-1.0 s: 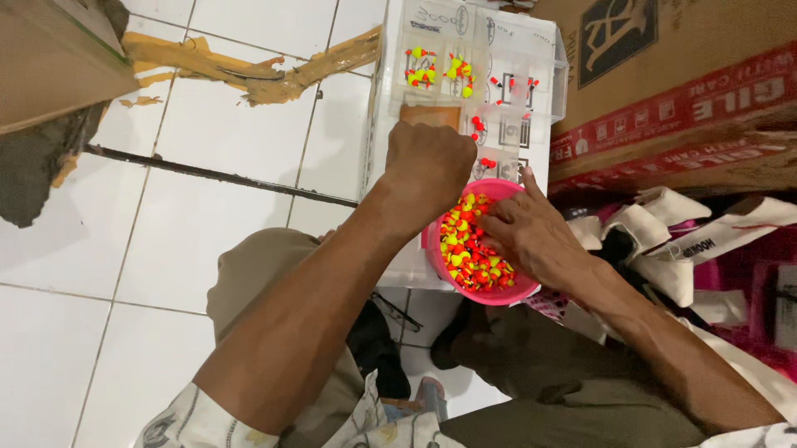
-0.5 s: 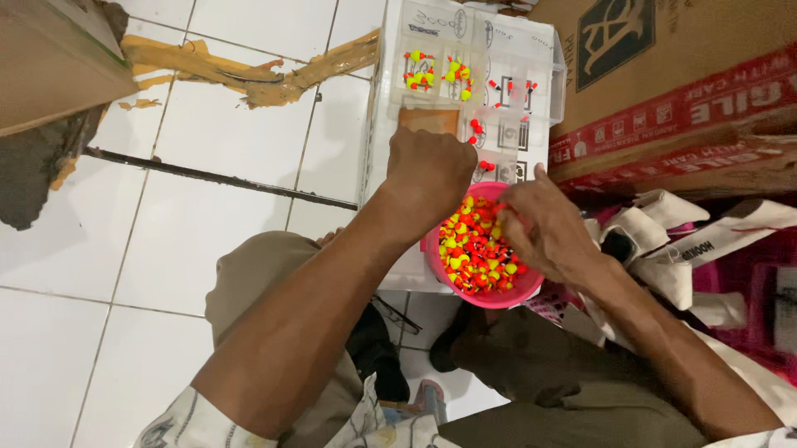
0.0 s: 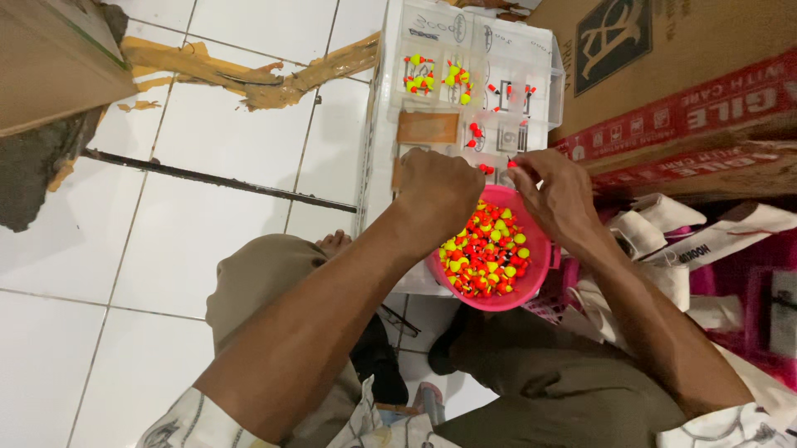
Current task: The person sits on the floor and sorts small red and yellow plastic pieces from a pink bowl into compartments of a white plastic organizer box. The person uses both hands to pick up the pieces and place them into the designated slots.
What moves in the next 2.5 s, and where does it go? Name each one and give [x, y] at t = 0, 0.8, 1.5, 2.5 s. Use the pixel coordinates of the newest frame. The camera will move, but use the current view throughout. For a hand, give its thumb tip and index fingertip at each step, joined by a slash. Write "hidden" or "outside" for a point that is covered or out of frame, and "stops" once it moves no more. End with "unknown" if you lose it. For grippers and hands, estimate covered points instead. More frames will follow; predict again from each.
small red plastic piece: [512, 163] [497, 179] stops
right hand: [515, 168]/[511, 161] [513, 230]/[504, 220] [479, 229]/[484, 225] [496, 235]/[492, 227]

